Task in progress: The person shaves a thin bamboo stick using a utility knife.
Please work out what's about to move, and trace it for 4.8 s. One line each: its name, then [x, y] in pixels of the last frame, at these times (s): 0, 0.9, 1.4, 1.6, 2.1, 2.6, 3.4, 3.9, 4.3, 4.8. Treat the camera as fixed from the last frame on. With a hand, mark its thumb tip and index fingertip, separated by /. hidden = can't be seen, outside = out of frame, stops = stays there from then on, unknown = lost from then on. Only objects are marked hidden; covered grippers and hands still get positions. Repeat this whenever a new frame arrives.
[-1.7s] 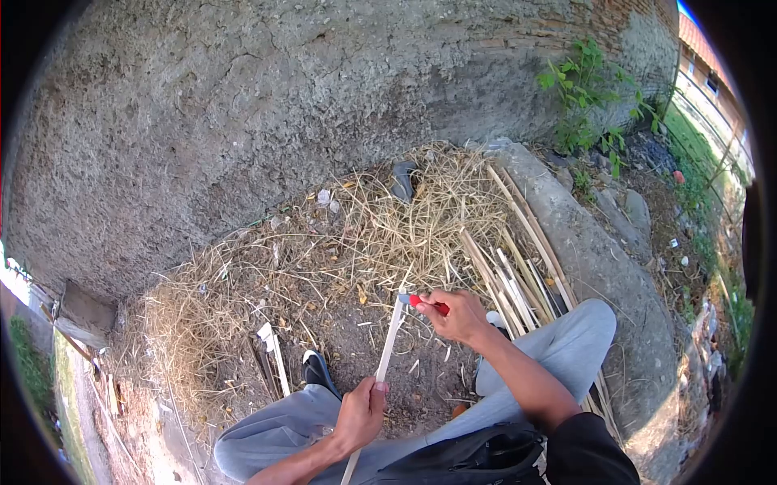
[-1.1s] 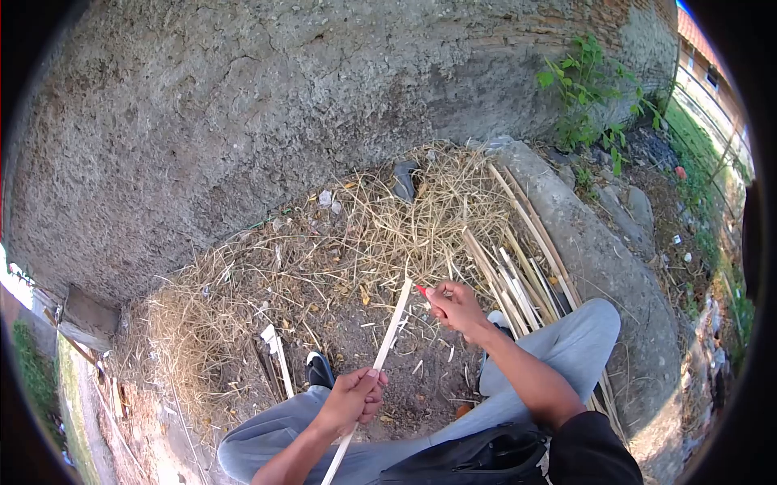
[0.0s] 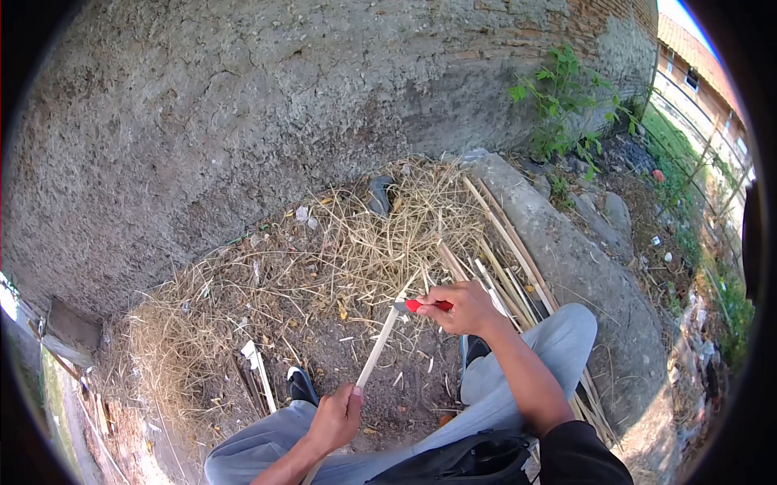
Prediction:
thin bamboo stick: [356, 394] [357, 402] [349, 405] [349, 404] [358, 408] [350, 399] [352, 402] [353, 401] [356, 409] [368, 417]
red utility knife: [427, 306] [412, 314] [424, 311] [421, 310] [405, 320] [405, 316] [397, 334] [400, 333] [397, 337] [443, 286]
left hand: [359, 389]/[357, 404] [362, 391]/[368, 395] [358, 389]/[359, 407] [358, 386]/[361, 402] [365, 397]/[363, 400] [354, 383]/[360, 398] [355, 377]/[363, 393] [357, 378]/[365, 394] [362, 389]/[368, 405] [372, 411]/[371, 424]
right hand: [420, 312]/[430, 306] [402, 318]/[412, 315] [416, 317]/[423, 310] [415, 317]/[422, 309] [397, 321]/[408, 322] [397, 319]/[407, 317] [390, 341]/[399, 333] [391, 339]/[402, 332] [391, 342]/[402, 337] [438, 285]/[445, 286]

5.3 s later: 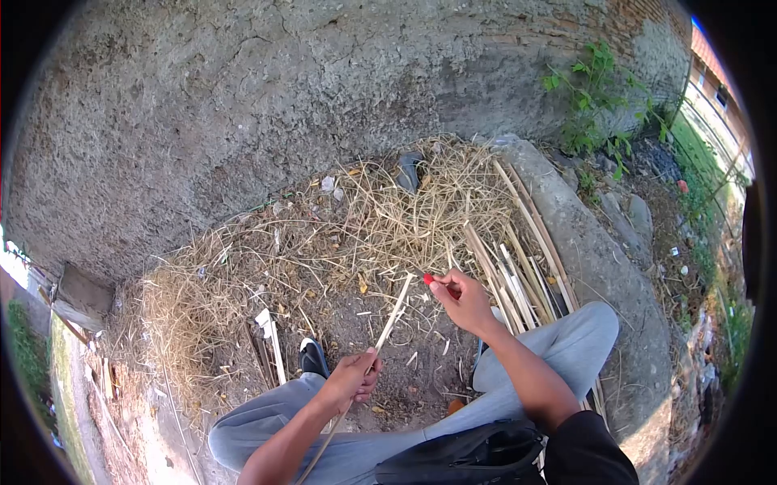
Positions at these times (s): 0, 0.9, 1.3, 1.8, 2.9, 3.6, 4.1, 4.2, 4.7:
thin bamboo stick: [361, 378] [370, 384] [374, 387] [370, 388] [374, 381] [377, 387] [402, 372] stops
red utility knife: [441, 286] [423, 311] [421, 313] [426, 295] [432, 307] [426, 308] [462, 282] stops
left hand: [372, 350]/[375, 370] [379, 367]/[379, 363] [381, 377]/[378, 376] [382, 376]/[378, 378] [377, 357]/[388, 376] [382, 353]/[398, 364] [386, 374]/[403, 395] [391, 381]/[407, 399] [392, 389]/[403, 398]
right hand: [433, 286]/[438, 288] [416, 315]/[426, 313] [413, 315]/[423, 312] [422, 293]/[430, 292] [425, 312]/[436, 307] [405, 314]/[404, 319] [438, 281]/[442, 285] stops

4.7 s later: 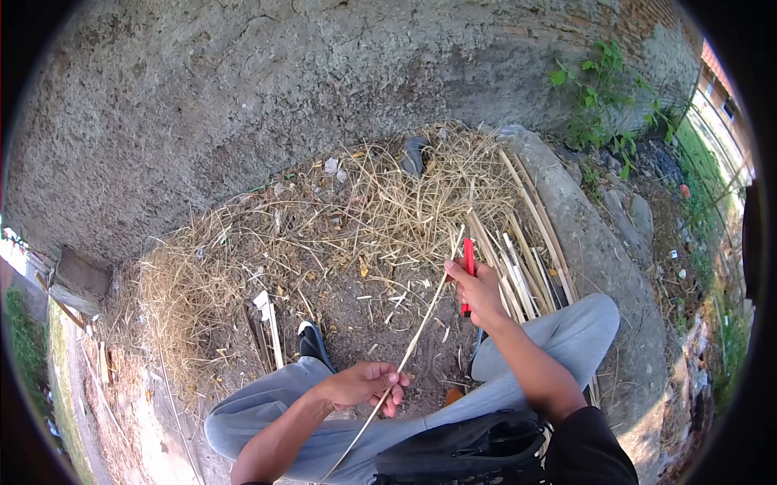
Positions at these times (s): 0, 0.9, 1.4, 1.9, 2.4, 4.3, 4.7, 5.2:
thin bamboo stick: [406, 358] [397, 353] [398, 340] [420, 328] [406, 317] [425, 314] [422, 305] [372, 299]
red utility knife: [470, 267] [468, 269] [428, 300] [459, 272] [436, 292] [447, 288] [445, 279] [410, 319]
left hand: [396, 374]/[406, 385] [394, 363]/[398, 376] [396, 342]/[404, 343] [408, 376]/[414, 372] [398, 361]/[410, 362] [210, 477]/[196, 471] [397, 371]/[396, 365] [362, 340]/[375, 350]
right hand: [450, 264]/[449, 267] [444, 267]/[444, 272] [408, 309]/[409, 311] [440, 275]/[437, 274] [416, 299]/[414, 297] [425, 294]/[423, 295] [424, 285]/[421, 283] [404, 322]/[404, 298]

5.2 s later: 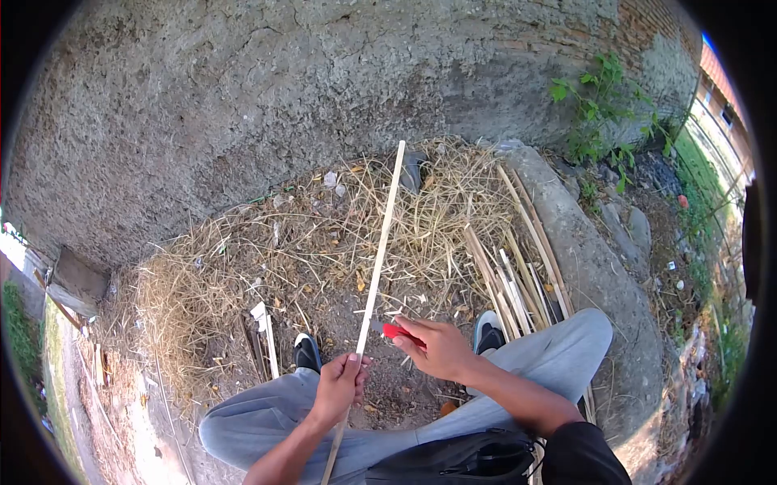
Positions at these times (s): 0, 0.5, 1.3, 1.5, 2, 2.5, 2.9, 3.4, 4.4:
thin bamboo stick: [368, 315] [366, 326] [380, 327] stops
red utility knife: [404, 336] [396, 346] [401, 337] [402, 340] [401, 337] [402, 331] [402, 327] [401, 323] [410, 305]
left hand: [356, 355]/[370, 365] [358, 357]/[369, 367] [369, 363]/[378, 373] [371, 365]/[378, 375] [369, 369]/[373, 378] [370, 369]/[372, 379] [371, 369]/[375, 380] [371, 367]/[374, 379] [378, 353]/[384, 365]
right hand: [398, 339]/[399, 315] [390, 353]/[394, 341] [396, 344]/[400, 333] [396, 346]/[399, 335] [397, 342]/[401, 331] [398, 335]/[401, 324] [398, 332]/[402, 321] [397, 330]/[400, 317] [416, 302]/[419, 297]

